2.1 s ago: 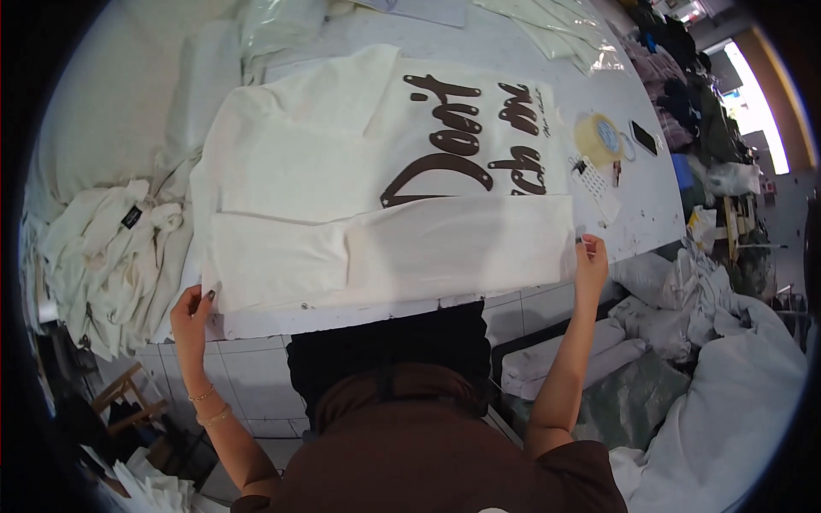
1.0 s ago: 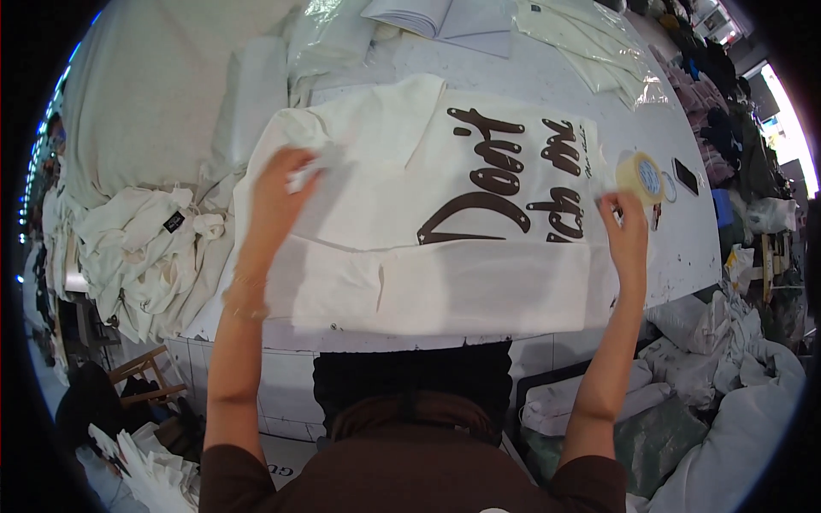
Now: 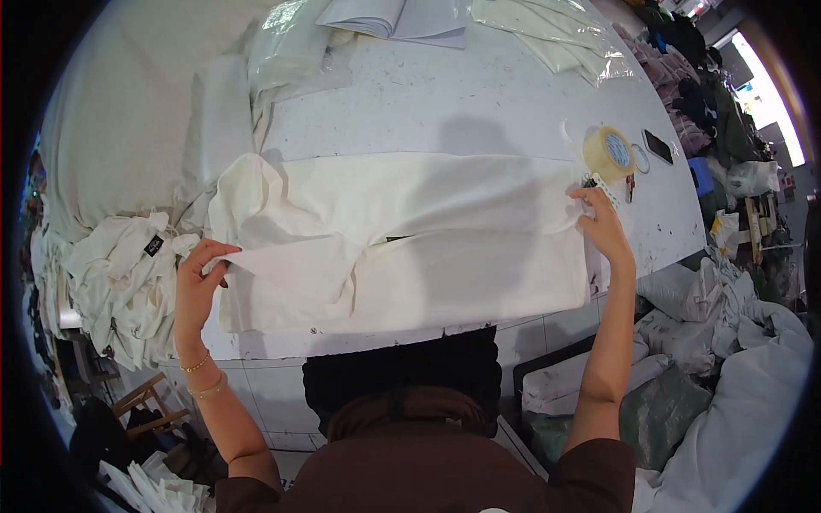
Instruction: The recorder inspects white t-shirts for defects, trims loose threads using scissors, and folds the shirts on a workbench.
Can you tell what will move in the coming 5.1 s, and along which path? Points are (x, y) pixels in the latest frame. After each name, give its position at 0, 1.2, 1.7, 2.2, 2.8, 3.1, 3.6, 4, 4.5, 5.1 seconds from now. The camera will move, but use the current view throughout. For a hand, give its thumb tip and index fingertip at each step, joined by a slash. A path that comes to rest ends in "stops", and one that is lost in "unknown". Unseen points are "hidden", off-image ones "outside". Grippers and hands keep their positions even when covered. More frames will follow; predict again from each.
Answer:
white shirt with brown lettering: (404, 244) (411, 248) (414, 247) (413, 250) (409, 251) (407, 252) (407, 253) (408, 239) (412, 223) (410, 229)
left hand: (222, 266)/(234, 254) (207, 298)/(217, 297) (219, 308)/(222, 307) (219, 300)/(222, 303) (219, 300)/(224, 301) (220, 302)/(225, 304) (219, 300)/(223, 305) (225, 279)/(226, 282) (227, 284)/(228, 287) (224, 302)/(218, 297)
right hand: (582, 220)/(578, 203) (595, 230)/(595, 219) (581, 261)/(585, 262) (595, 277)/(596, 281) (574, 243)/(580, 234) (581, 266)/(583, 272) (589, 285)/(592, 297) (591, 251)/(594, 259) (592, 250)/(595, 258) (592, 244)/(595, 247)

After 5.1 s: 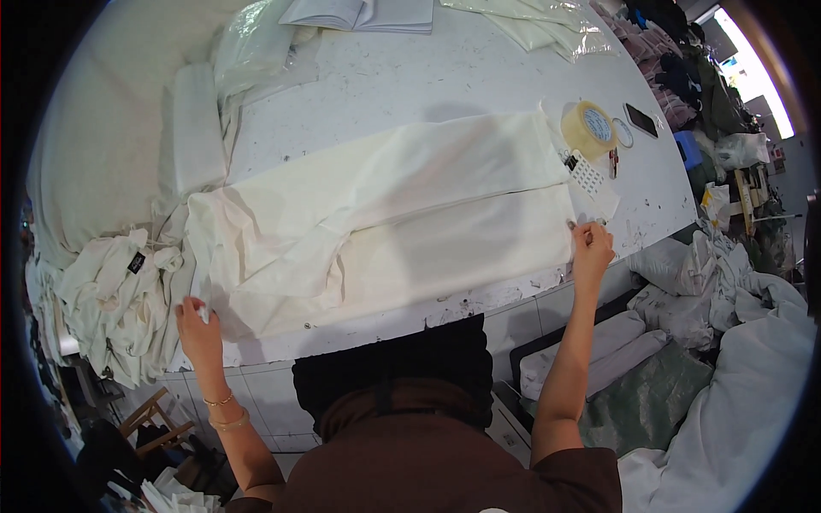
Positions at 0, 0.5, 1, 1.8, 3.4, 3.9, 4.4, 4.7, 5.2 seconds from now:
white shirt with brown lettering: (391, 221) (396, 218) (384, 224) (375, 224) (376, 220) (381, 214) (384, 212) (386, 211) (395, 222)
left hand: (212, 309)/(206, 304) (349, 229)/(366, 212) (402, 181)/(411, 149) (207, 209)/(209, 196) (239, 237)/(243, 236) (212, 190)/(202, 190) (213, 196)/(218, 190) (244, 207)/(238, 193) (316, 228)/(312, 197)
right hand: (580, 224)/(583, 228) (576, 177)/(577, 181) (459, 171)/(466, 137) unknown

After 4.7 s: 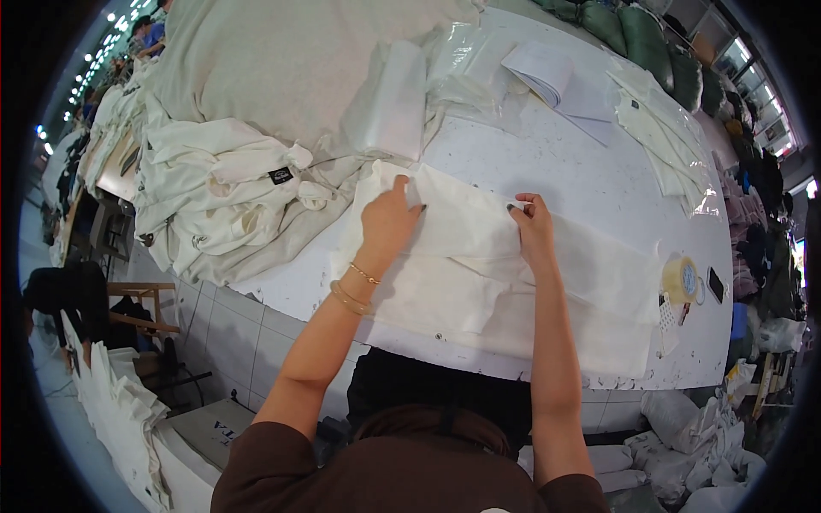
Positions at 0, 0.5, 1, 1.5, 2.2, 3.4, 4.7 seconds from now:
white shirt with brown lettering: (503, 269) (505, 281) (505, 281) (509, 283) (516, 290) (465, 266) (505, 277)
white sticker sheet: (667, 323) (667, 323) (665, 314) (684, 320) stops
left hand: (405, 199)/(406, 184) (472, 257)/(486, 232) (471, 286)/(487, 255) unknown
right hand: (512, 209)/(519, 199) (504, 245)/(506, 234) (654, 323)/(652, 327) (646, 310)/(648, 316) (674, 306)/(670, 291) (370, 280)/(376, 257) (427, 365)/(423, 323)

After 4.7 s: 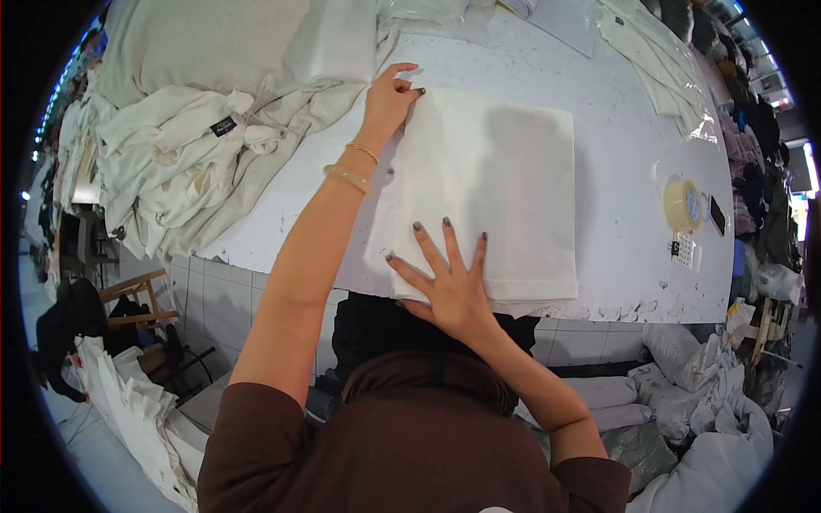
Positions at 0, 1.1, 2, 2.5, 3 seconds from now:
left hand: (420, 90)/(415, 72) (491, 127)/(494, 96) (418, 87)/(406, 64) (519, 188)/(524, 148) unknown
right hand: (407, 302)/(395, 255) (531, 127)/(531, 97) (507, 152)/(527, 126) (573, 138)/(566, 121) (569, 138)/(567, 129)

